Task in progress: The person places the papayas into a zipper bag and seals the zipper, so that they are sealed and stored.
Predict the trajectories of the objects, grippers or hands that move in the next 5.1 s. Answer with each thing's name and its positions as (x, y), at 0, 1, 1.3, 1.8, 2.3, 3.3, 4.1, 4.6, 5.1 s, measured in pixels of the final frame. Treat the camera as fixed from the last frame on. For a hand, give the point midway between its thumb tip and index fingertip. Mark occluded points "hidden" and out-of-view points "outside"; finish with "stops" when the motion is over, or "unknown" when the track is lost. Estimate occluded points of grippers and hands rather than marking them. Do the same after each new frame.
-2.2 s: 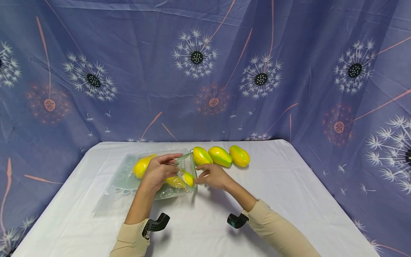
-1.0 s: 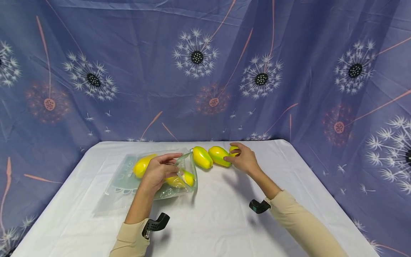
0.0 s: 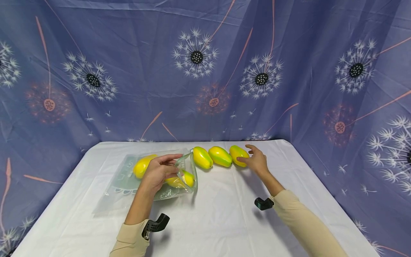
yellow-green papaya: (240, 156) (239, 155) (239, 155) (240, 155) (240, 153) (233, 151) (226, 151) (225, 152) (218, 154)
right hand: (244, 152) (244, 157) (245, 157) (246, 157) (245, 154) (239, 152) (231, 154) (230, 154) (222, 156)

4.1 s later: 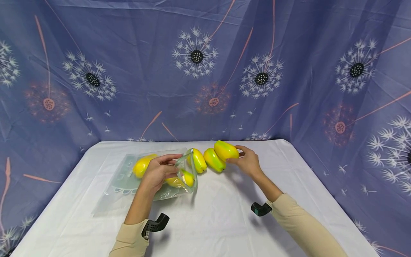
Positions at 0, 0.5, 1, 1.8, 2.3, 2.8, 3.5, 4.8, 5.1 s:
yellow-green papaya: (226, 151) (225, 152) (218, 154) (201, 168) (198, 169) (195, 173) (192, 176) (188, 178) (187, 177)
right hand: (231, 154) (230, 154) (222, 156) (206, 170) (203, 171) (199, 174) (195, 177) stops

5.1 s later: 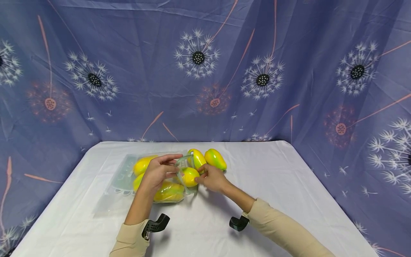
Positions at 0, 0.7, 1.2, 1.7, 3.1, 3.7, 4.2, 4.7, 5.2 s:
right hand: (196, 178) (192, 178) (192, 175) (203, 171) (226, 166) (222, 164) (220, 165) (220, 165) (223, 163)

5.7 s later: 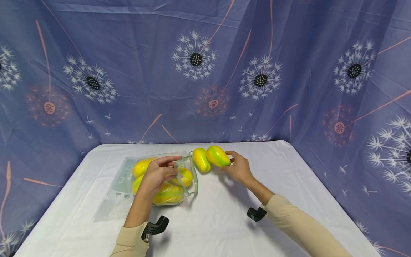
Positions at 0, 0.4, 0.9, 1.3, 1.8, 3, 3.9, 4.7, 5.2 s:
yellow-green papaya: (182, 177) (182, 177) (182, 177) (182, 177) (182, 177) (174, 177) hidden hidden hidden
yellow-green papaya: (218, 156) (213, 160) (208, 164) (206, 167) (202, 169) (193, 175) (188, 177) (184, 178) (183, 178)
right hand: (223, 161) (219, 164) (213, 168) (211, 170) (208, 172) (197, 179) (191, 179) stops

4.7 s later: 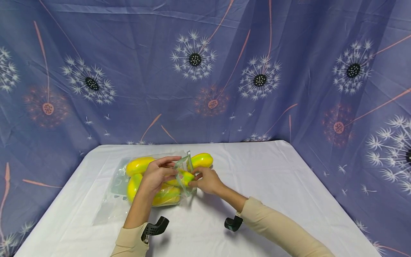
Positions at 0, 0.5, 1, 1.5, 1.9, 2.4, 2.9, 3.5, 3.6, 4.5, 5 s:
yellow-green papaya: (202, 161) (202, 161) (202, 161) (202, 161) (200, 161) (199, 160) (198, 160) (200, 159) (201, 159) (199, 167) (192, 169)
right hand: (189, 181) (190, 182) (201, 160) (202, 155) (202, 159) (203, 160) (203, 160) (207, 159) (208, 159) (205, 168) (198, 171)

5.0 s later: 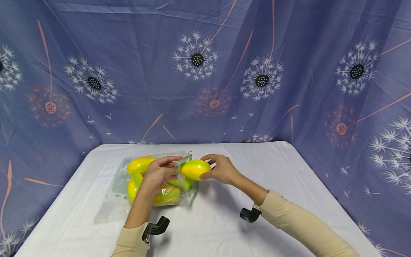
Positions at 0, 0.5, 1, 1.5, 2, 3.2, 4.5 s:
yellow-green papaya: (183, 182) (183, 182) (181, 184) (181, 184) (180, 183) (173, 182) (171, 183)
yellow-green papaya: (195, 170) (193, 171) (188, 172) (185, 171) stops
right hand: (200, 171) (196, 172) (189, 173) (187, 170) (187, 168) (191, 167) (190, 169)

